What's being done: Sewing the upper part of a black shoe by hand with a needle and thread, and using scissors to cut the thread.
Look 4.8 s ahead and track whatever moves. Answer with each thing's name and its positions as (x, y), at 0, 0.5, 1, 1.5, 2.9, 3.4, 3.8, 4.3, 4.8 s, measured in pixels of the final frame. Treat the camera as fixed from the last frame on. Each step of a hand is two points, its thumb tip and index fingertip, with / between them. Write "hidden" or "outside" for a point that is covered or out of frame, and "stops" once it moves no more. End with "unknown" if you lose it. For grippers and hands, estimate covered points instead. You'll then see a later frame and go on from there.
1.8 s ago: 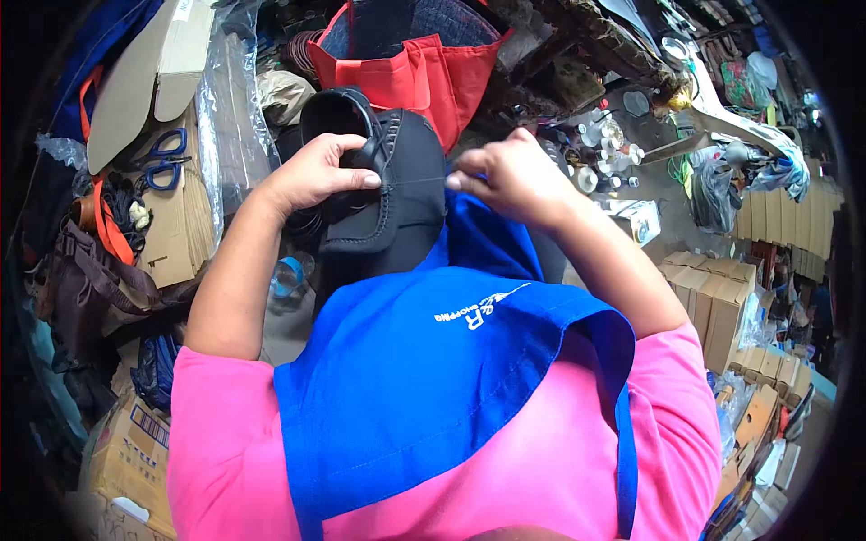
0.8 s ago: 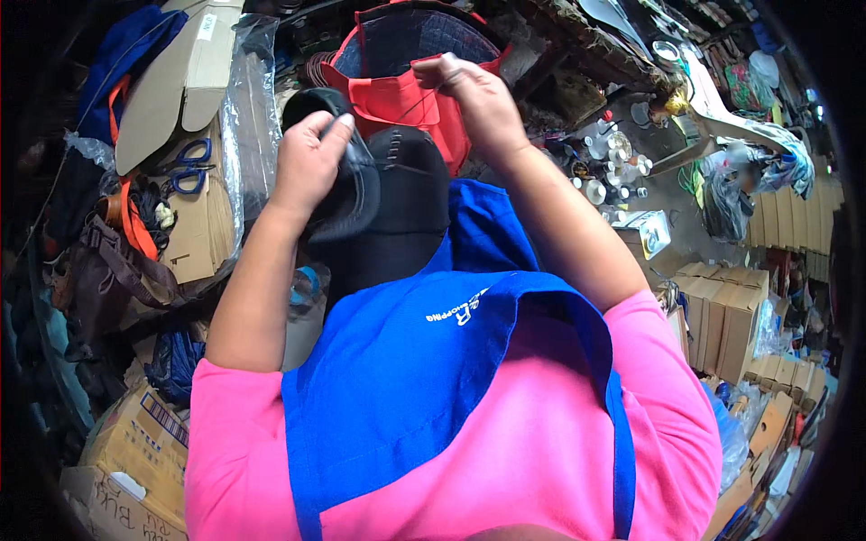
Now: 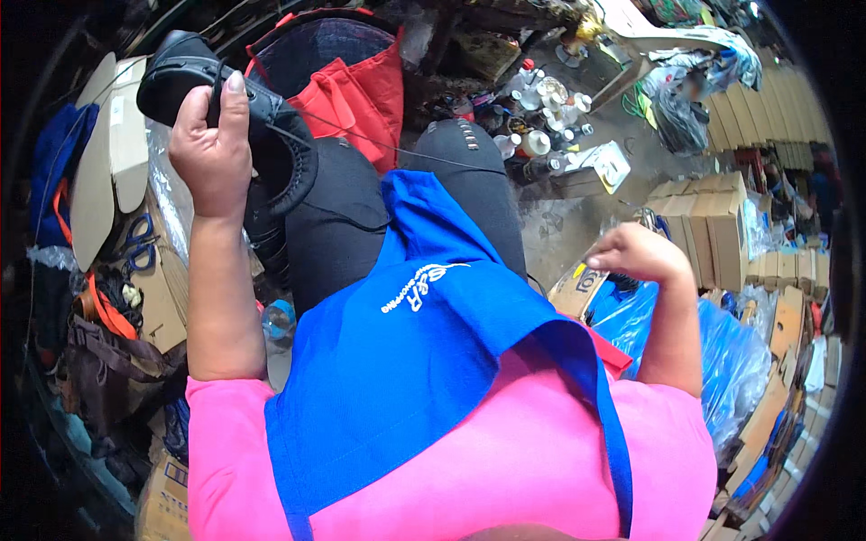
black leather shoe: (250, 119) (325, 133) (423, 159) (419, 155) (434, 157) (435, 156) (429, 159) (425, 168) (422, 165)
needle with black thread: (587, 261) (558, 137) (702, 191) (463, 159) (474, 162) (478, 160) (469, 161) (448, 166) (400, 160)
left hand: (238, 78)/(234, 106) (358, 101)/(327, 128) (440, 167)/(438, 141) (427, 172)/(406, 150) (442, 158)/(467, 144) (450, 152)/(474, 140) (446, 158)/(464, 146) (439, 157)/(441, 150) (416, 176)/(416, 172)
right hand: (597, 266)/(598, 260) (560, 139)/(561, 131) (714, 189)/(713, 180) (474, 165)/(473, 159) (479, 167)/(476, 165) (482, 164)/(475, 162) (470, 166)/(471, 162) (455, 168)/(460, 163) (435, 188)/(419, 132)

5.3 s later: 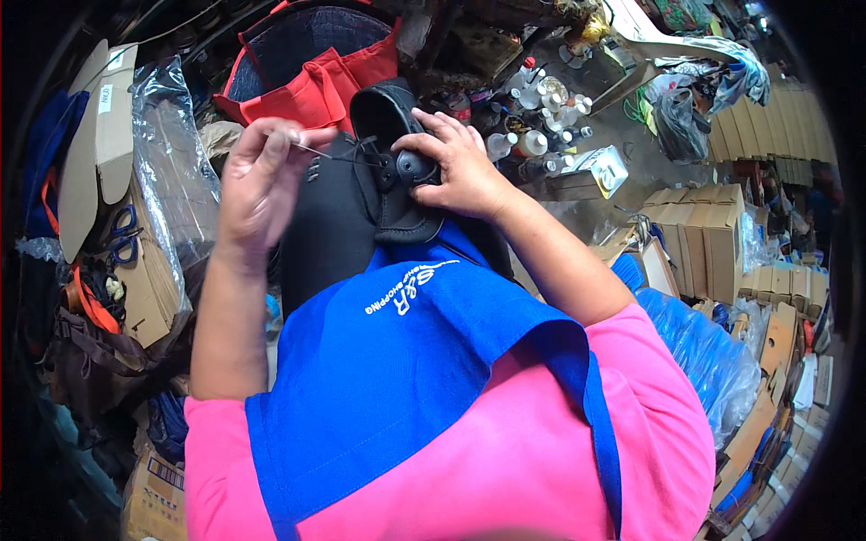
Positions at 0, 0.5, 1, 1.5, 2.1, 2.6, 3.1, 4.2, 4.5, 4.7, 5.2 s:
needle with black thread: (306, 147) (53, 220) (419, 169) (424, 171) (401, 169) (396, 170) (398, 173) (512, 210) (524, 185) (448, 167) (443, 170)
left hand: (276, 141)/(291, 134) (41, 222)/(43, 225) (396, 176)/(406, 164) (403, 175)/(414, 166) (395, 174)/(404, 161) (394, 177)/(400, 163) (400, 176)/(403, 162) (416, 176)/(396, 169) (412, 179)/(397, 166) (416, 174)/(397, 161) (411, 172)/(400, 161)
right hand: (423, 193)/(400, 147) (426, 190)/(401, 135) (458, 164)/(447, 137) (459, 163)/(446, 137) (444, 185)/(445, 162) (434, 187)/(433, 156) (436, 188)/(432, 156) (519, 216)/(524, 205) (544, 201)/(532, 184) (466, 173)/(459, 164) (463, 175)/(455, 165)

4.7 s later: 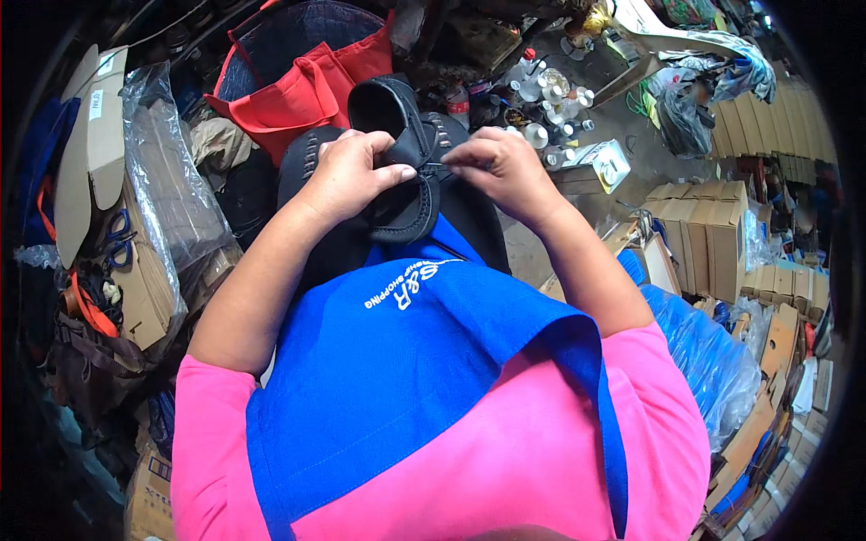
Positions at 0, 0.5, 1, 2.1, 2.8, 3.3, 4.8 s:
needle with black thread: (440, 164) (434, 167) (453, 167) (446, 164) (377, 180) (278, 142) (511, 148)
left hand: (407, 172)/(387, 159) (402, 170)/(391, 158) (418, 166)/(435, 153) (420, 160)/(427, 147) (351, 188)/(354, 181) (251, 102)/(254, 118) (407, 178)/(400, 173)
right hand: (459, 170)/(451, 161) (455, 172)/(447, 161) (458, 172)/(453, 165) (453, 169)/(458, 163) (421, 194)/(397, 138) (420, 197)/(392, 140) (590, 175)/(552, 168)

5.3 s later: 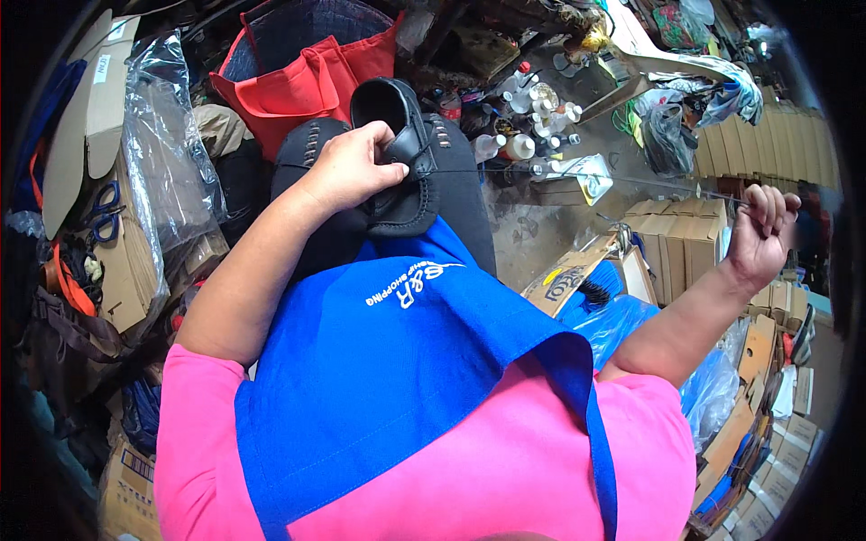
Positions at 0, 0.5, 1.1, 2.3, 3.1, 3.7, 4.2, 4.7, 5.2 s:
needle with black thread: (741, 202) (433, 161) (426, 169) (385, 168) (350, 159) (354, 148) (369, 224) (468, 152) (490, 163)
left hand: (401, 173)/(387, 155) (408, 169)/(397, 155) (402, 173)/(406, 156) (342, 176)/(355, 169) (321, 166)/(327, 160) (338, 164)/(341, 138) (345, 257)/(336, 242) (404, 148)/(422, 125) (176, 144)/(175, 133)
right hand: (794, 204)/(793, 209) (454, 175)/(444, 158) (445, 180)/(435, 165) (419, 179)/(412, 140) (433, 173)/(427, 147) (374, 170)/(363, 144) (545, 112)/(525, 96) (528, 155)/(520, 139) (539, 165)/(542, 153)

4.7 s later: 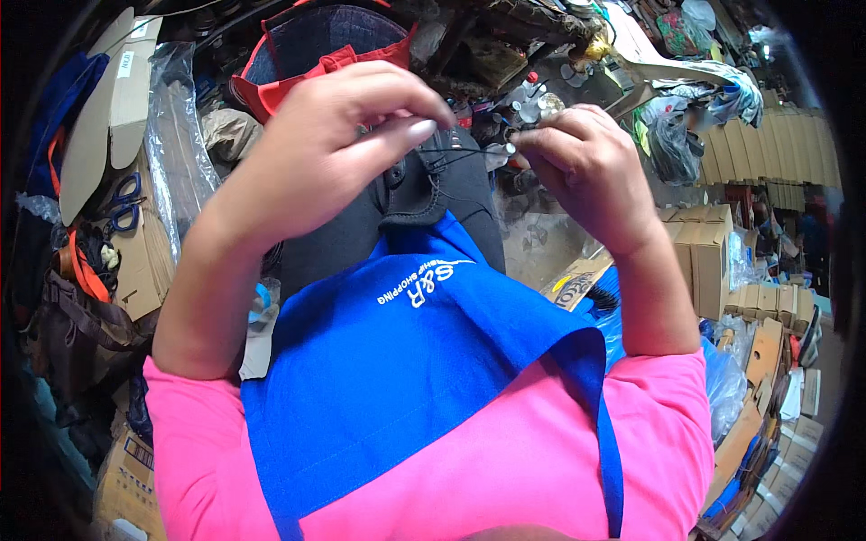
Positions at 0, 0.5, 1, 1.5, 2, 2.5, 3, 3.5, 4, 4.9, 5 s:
needle with black thread: (480, 150) (500, 163) (445, 178) (474, 201) (460, 181) (417, 216) (472, 170) (471, 181) (443, 223) (494, 219) (497, 221)
left hand: (423, 143)/(439, 123) (204, 138)/(203, 127) (376, 185)/(348, 196) (323, 135)/(304, 150) (359, 120)/(359, 54) (397, 278)/(397, 261) (406, 155)/(415, 133) (421, 221)/(449, 190) (400, 241)/(372, 228) (285, 104)/(262, 121) (270, 88)/(269, 100)
right hand: (535, 155)/(528, 140) (545, 164)/(548, 153) (527, 200)/(517, 172) (507, 222)/(513, 227) (470, 198)/(473, 187) (457, 205)/(426, 183) (506, 178)/(462, 183) (519, 178)/(475, 184) (485, 213)/(452, 221) (535, 247)/(557, 269) (536, 259)/(548, 276)

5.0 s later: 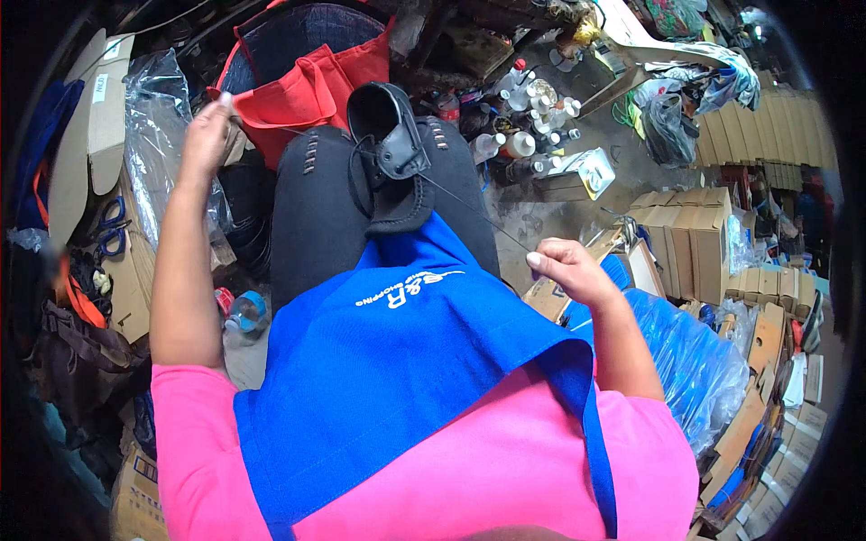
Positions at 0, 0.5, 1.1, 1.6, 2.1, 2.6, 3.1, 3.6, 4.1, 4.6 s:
black leather shoe: (392, 157) (394, 162) (398, 154) (350, 174) (350, 174) (350, 174) (396, 156) (391, 157) stops
blue-handled scissors: (104, 231) (104, 231) (104, 231) (105, 242) (96, 235) (368, 66) (446, 101) (438, 110) (461, 222) (453, 214)
needle with black thread: (484, 219) (343, 230) (284, 203) (297, 201) (313, 199) (334, 197) (360, 170) (396, 167) (386, 172) (388, 177)
left hand: (241, 98)/(241, 111) (306, 312)/(296, 295) (207, 232)/(190, 235) (125, 248)/(117, 244) (152, 261)/(141, 254) (301, 174)/(300, 151) (308, 166)/(308, 188) (384, 181)/(383, 153) (378, 184)/(375, 180) (379, 189)/(374, 186)
right hand: (528, 255)/(541, 272) (362, 164)/(403, 112) (449, 154)/(451, 154) (257, 134)/(264, 120) (126, 245)/(139, 213) (361, 110)/(364, 92) (435, 142)/(441, 124) (423, 146)/(439, 137) (464, 246)/(482, 252) (450, 236)/(474, 231)

